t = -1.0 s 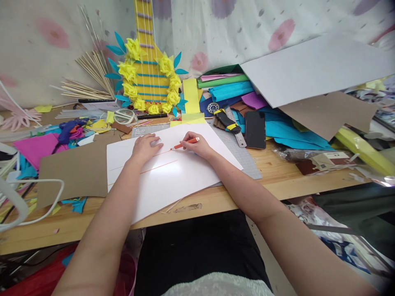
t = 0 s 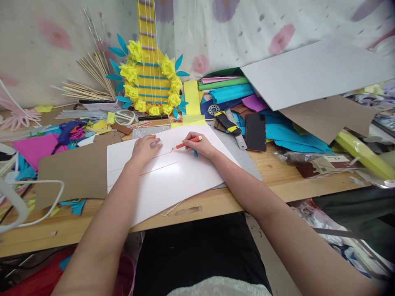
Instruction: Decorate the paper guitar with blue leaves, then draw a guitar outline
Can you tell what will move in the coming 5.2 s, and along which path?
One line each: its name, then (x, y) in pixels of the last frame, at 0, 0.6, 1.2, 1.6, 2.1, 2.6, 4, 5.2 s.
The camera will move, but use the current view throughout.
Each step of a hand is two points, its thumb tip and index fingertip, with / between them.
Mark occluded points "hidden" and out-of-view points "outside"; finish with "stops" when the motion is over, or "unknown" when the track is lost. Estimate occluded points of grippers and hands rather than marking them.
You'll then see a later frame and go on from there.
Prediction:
orange marker pen: (187, 143) (189, 140) (188, 141) (186, 145) (186, 144) (187, 141) (190, 138) (209, 126)
right hand: (183, 141)/(186, 143) (183, 140)/(186, 141) (183, 141)/(186, 142) (181, 145)/(184, 146) (182, 143)/(184, 144) (182, 141)/(185, 142) (185, 138)/(187, 139) (202, 125)/(205, 127)

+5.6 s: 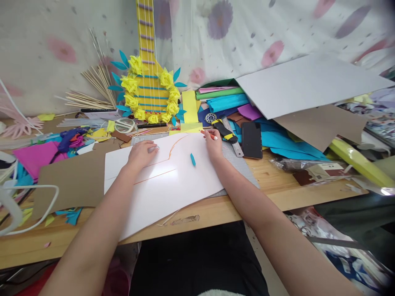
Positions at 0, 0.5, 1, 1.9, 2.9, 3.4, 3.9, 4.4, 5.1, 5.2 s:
orange marker pen: (210, 135) (209, 133) (193, 115) (185, 135) (181, 136) (181, 137) (184, 134) (188, 129) (192, 128) (196, 128)
white board with orange guitar outline: (169, 177) (168, 178) (168, 185) (174, 191) stops
left hand: (157, 148)/(157, 146) (161, 137)/(158, 139) (159, 138)/(156, 142) (159, 146)/(163, 141) (161, 147)/(167, 143) stops
right hand: (206, 130)/(207, 133) (207, 129)/(206, 128) (190, 115)/(190, 113) (185, 132)/(186, 134) (178, 131)/(181, 135) (178, 133)/(181, 137) (181, 131)/(183, 134) (184, 127)/(185, 130) (189, 126)/(190, 128) (191, 125)/(192, 127)

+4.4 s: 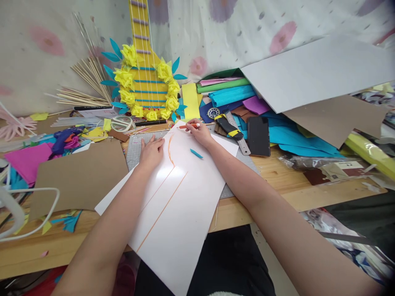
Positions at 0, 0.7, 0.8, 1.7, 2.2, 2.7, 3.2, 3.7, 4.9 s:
orange marker pen: (189, 126) (194, 124) (197, 124) (194, 127) (185, 134) (199, 124) (206, 129) (211, 132) (225, 124)
white board with orange guitar outline: (178, 194) (178, 194) (178, 194) (178, 194) (178, 194) (178, 194) (176, 193) (165, 190) (160, 169)
left hand: (161, 146)/(167, 142) (161, 146)/(167, 142) (161, 146)/(167, 142) (161, 146)/(167, 141) (161, 146)/(167, 141) (161, 146)/(167, 141) (160, 144)/(166, 141) (159, 138)/(161, 127) (175, 122)/(172, 125)
right hand: (185, 124)/(186, 127) (191, 123)/(191, 124) (193, 122)/(193, 124) (191, 125)/(191, 126) (183, 132)/(183, 132) (196, 122)/(197, 124) (206, 124)/(206, 128) (217, 125)/(215, 131) (223, 123)/(222, 119)

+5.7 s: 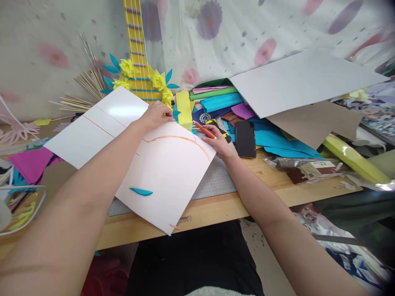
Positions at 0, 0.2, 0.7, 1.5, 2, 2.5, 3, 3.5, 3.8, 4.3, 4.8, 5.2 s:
orange marker pen: (206, 131) (206, 130) (218, 123) (206, 113) (194, 132) (191, 135) stops
white board with orange guitar outline: (136, 155) (138, 153) (155, 118) (162, 136) (172, 151) (172, 153) stops
left hand: (173, 119)/(171, 119) (174, 115)/(172, 111) (103, 117)/(109, 121) (120, 134)/(124, 135) (133, 140)/(136, 139) stops
right hand: (203, 138)/(204, 129) (202, 139)/(204, 129) (211, 131)/(217, 121) (202, 107)/(203, 111) (187, 129)/(190, 133) (184, 133)/(188, 137) stops

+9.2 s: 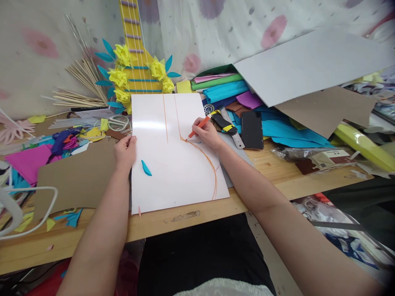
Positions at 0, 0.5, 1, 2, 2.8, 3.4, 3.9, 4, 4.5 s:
orange marker pen: (199, 127) (201, 127) (223, 114) (215, 111) (197, 133) (185, 147) (180, 147) (178, 146) (171, 139)
white board with orange guitar outline: (175, 149) (175, 148) (161, 130) (165, 147) (179, 162) (176, 162) (173, 164) (172, 164) (166, 161)
left hand: (134, 138)/(136, 137) (134, 137)/(136, 137) (113, 132)/(117, 132) unknown
right hand: (192, 127)/(195, 129) (194, 125)/(197, 128) (218, 107)/(213, 105) (207, 119)/(209, 108) (192, 124)/(190, 129) (178, 145)/(183, 148) (172, 145)/(177, 147) (170, 146)/(176, 147) (163, 139)/(168, 141)

